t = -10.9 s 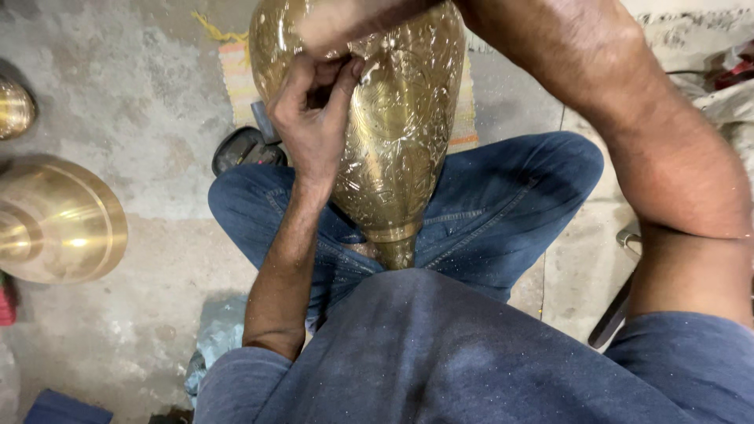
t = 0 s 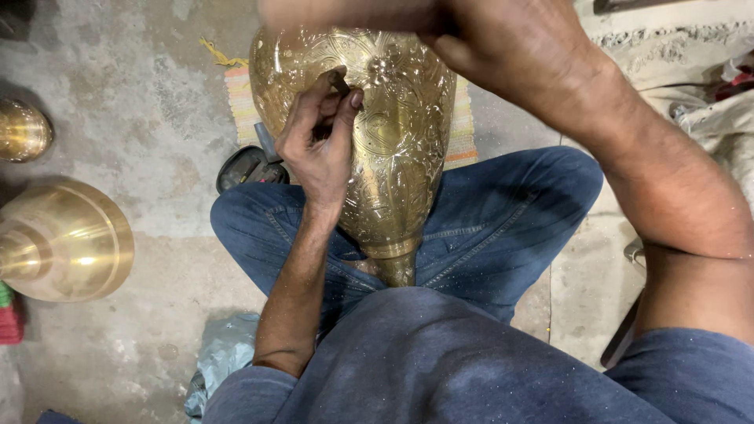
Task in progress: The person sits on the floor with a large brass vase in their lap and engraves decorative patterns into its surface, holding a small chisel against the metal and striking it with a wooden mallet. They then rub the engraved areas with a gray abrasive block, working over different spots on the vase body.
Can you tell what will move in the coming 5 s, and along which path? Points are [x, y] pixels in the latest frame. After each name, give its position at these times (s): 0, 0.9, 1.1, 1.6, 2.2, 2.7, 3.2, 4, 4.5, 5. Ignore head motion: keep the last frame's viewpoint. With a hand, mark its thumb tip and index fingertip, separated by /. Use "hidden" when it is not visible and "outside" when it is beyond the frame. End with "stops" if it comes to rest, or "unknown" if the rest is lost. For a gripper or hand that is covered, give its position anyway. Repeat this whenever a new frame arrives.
wooden mallet stick: [395, 12] [421, 32] [426, 42] [431, 37] [437, 24] [432, 34] [451, 51] [461, 60] [462, 64] [457, 68]
left hand: [350, 101]/[334, 80] [352, 100]/[340, 80] [356, 101]/[347, 87] [351, 98]/[347, 93] [355, 102]/[343, 77] [354, 101]/[345, 71] [359, 99]/[348, 74] [362, 104]/[354, 80] [358, 106]/[354, 82] [361, 109]/[354, 91]
right hand: [431, 34]/[434, 12] [449, 44]/[447, 16] [456, 39]/[449, 21] [452, 49]/[448, 15] [454, 55]/[449, 28] [453, 50]/[451, 32] [462, 55]/[466, 37] [469, 65]/[469, 45] stops

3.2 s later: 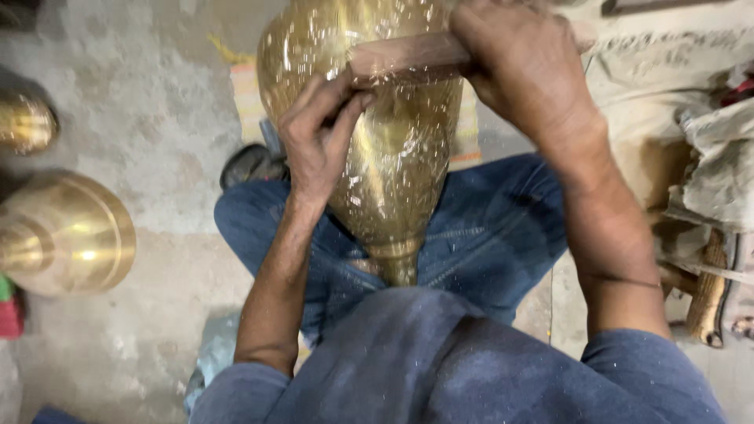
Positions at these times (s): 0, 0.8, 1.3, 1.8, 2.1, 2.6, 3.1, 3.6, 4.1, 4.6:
wooden mallet stick: [459, 51] [469, 60] [470, 65] [465, 68] [469, 60] [461, 39] [484, 6] [466, 22] [462, 12] [461, 12]
small metal chisel: hidden hidden hidden hidden [363, 93] [363, 63] [368, 64] [371, 67] stops
left hand: [366, 97]/[356, 72] [369, 102]/[361, 78] [365, 104]/[361, 80] [368, 108]/[361, 89] [365, 114]/[360, 83] [369, 76]/[359, 52] [375, 79]/[366, 53] [377, 79]/[367, 66] [378, 81]/[369, 66] [379, 81]/[371, 54]
right hand: [470, 55]/[475, 37] [477, 65]/[478, 45] [471, 62]/[478, 47] [472, 64]/[474, 46] [456, 75]/[468, 39] [475, 57]/[483, 37] outside [467, 29]/[472, 2] [465, 28]/[478, 7] unknown

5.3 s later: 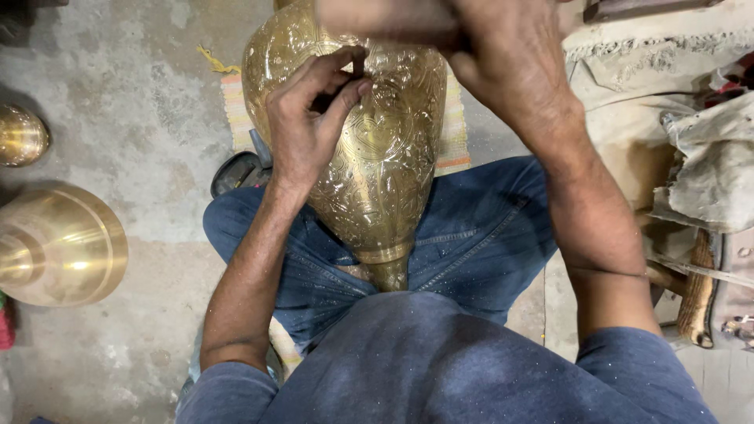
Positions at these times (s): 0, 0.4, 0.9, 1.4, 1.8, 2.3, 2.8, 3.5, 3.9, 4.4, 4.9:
wooden mallet stick: [438, 20] [445, 33] [448, 37] [452, 19] [460, 26] [436, 41] [442, 41] [444, 45] [444, 27] [443, 46] [447, 44]
right hand: [447, 40]/[452, 13] [449, 45]/[448, 24] [462, 36]/[451, 13] [454, 37]/[470, 14] [447, 40]/[470, 19] [447, 49]/[456, 10] [451, 47]/[448, 28] [452, 50]/[455, 32] [456, 44]/[459, 21] [450, 45]/[457, 18] [454, 50]/[450, 21]

